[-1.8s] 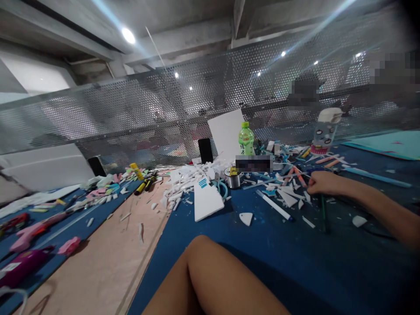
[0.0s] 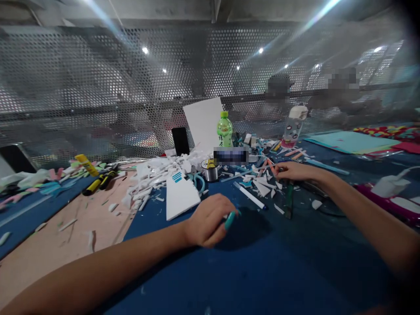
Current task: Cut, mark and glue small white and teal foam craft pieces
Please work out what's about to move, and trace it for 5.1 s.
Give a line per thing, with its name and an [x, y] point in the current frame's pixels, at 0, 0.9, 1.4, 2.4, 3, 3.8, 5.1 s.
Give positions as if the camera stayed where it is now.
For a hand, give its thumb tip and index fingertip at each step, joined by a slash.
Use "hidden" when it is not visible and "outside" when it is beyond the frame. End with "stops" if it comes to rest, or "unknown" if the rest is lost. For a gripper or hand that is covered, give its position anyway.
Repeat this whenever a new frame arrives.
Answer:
small white and teal triangular foam piece: [223, 211] [223, 211] [223, 198] [230, 206] [228, 203] [225, 199] [225, 197]
left hand: [229, 226]/[241, 218] [230, 210]/[225, 183] [235, 204]/[228, 187] [240, 216]/[235, 195] [235, 211]/[234, 195] [234, 204]/[232, 191] [225, 189]/[222, 197]
right hand: [277, 179]/[278, 177] [252, 171]/[250, 167] [246, 185]/[245, 186] [247, 185]/[249, 195] [245, 183]/[244, 190] [253, 174]/[247, 176] [253, 181]/[250, 190]

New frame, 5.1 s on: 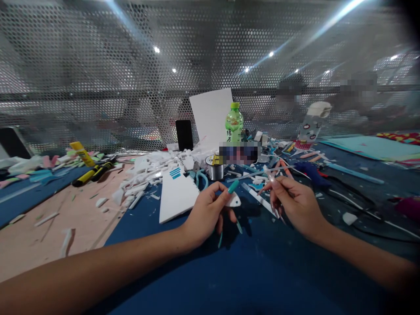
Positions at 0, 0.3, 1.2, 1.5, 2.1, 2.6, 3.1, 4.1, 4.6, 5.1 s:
small white and teal triangular foam piece: [234, 200] [236, 201] [239, 206] [239, 206] [243, 211] [239, 202] [240, 202] [240, 203] [239, 202] [243, 208]
left hand: [234, 189]/[229, 200] [236, 191]/[237, 196] [238, 197]/[233, 208] [238, 199]/[235, 209] [242, 206]/[239, 214] [237, 196]/[233, 205] [237, 196]/[233, 204] [239, 198]/[234, 206] [237, 196]/[234, 205] [239, 203]/[238, 210]
right hand: [271, 182]/[265, 194] [273, 182]/[268, 189] [265, 202]/[254, 206] [264, 209]/[253, 212] [271, 220]/[252, 224] [278, 215]/[258, 216] [276, 213]/[258, 214] [274, 223]/[254, 221] [275, 215]/[260, 217] [271, 220]/[255, 222]

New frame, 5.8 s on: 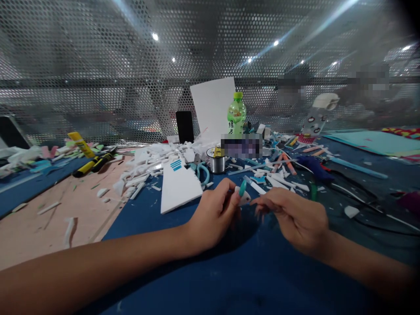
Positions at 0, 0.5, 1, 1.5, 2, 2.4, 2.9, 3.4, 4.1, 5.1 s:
right hand: [274, 206]/[259, 210] [277, 213]/[261, 215] [276, 213]/[258, 215] [273, 218]/[257, 218] [276, 220]/[262, 219] [275, 215]/[261, 215] [274, 214]/[256, 215] [272, 219]/[259, 218] [275, 215]/[258, 218] [271, 219]/[255, 218]

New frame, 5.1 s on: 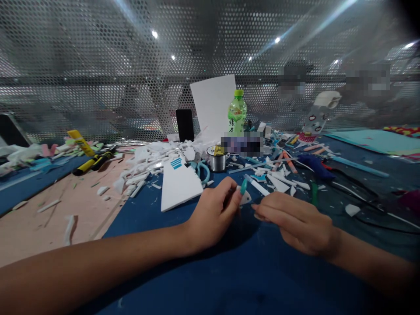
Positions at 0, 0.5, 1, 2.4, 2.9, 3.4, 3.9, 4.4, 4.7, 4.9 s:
small white and teal triangular foam piece: [245, 198] [244, 195] [247, 196] [247, 188] [247, 192] [249, 195] [249, 193] [249, 193] [249, 190] [247, 186]
left hand: [242, 193]/[239, 201] [241, 190]/[239, 200] [242, 191]/[240, 200] [242, 196]/[248, 179] [242, 199]/[251, 183] [244, 202]/[251, 187] [244, 198]/[251, 185] [246, 202]/[251, 187] [246, 199]/[251, 184] [243, 195]/[248, 180]
right hand: [272, 217]/[256, 216] [275, 217]/[258, 215] [280, 219]/[265, 216] [264, 190]/[249, 186] [259, 198]/[247, 188] [258, 199]/[254, 210] [258, 199]/[245, 193] [257, 199]/[248, 183] [260, 195]/[251, 179] [267, 185]/[258, 172]

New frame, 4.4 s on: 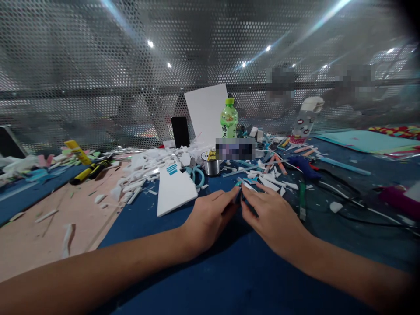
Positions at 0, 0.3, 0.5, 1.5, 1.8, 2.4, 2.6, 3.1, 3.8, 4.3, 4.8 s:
small white and teal triangular foam piece: [239, 195] [239, 193] [238, 189] [239, 189] [237, 196] [230, 192] [230, 196] [232, 200] [236, 202] [238, 203] [241, 210]
left hand: [236, 204]/[241, 190] [236, 202]/[241, 187] [234, 198]/[238, 183] [235, 198]/[236, 180] [239, 205]/[244, 179] [231, 199]/[237, 180] [231, 200]/[238, 183] [232, 200]/[241, 188] [231, 204]/[242, 191] [241, 210]/[246, 189] [244, 216]/[253, 190]
right hand: [246, 201]/[239, 187] [249, 197]/[241, 183] [255, 187]/[248, 175] [245, 187]/[238, 181] [244, 192]/[237, 178] [245, 193]/[238, 186] [238, 204]/[226, 199] [238, 207]/[226, 208] [242, 214]/[242, 230] [247, 205]/[252, 215] [248, 216]/[259, 227]

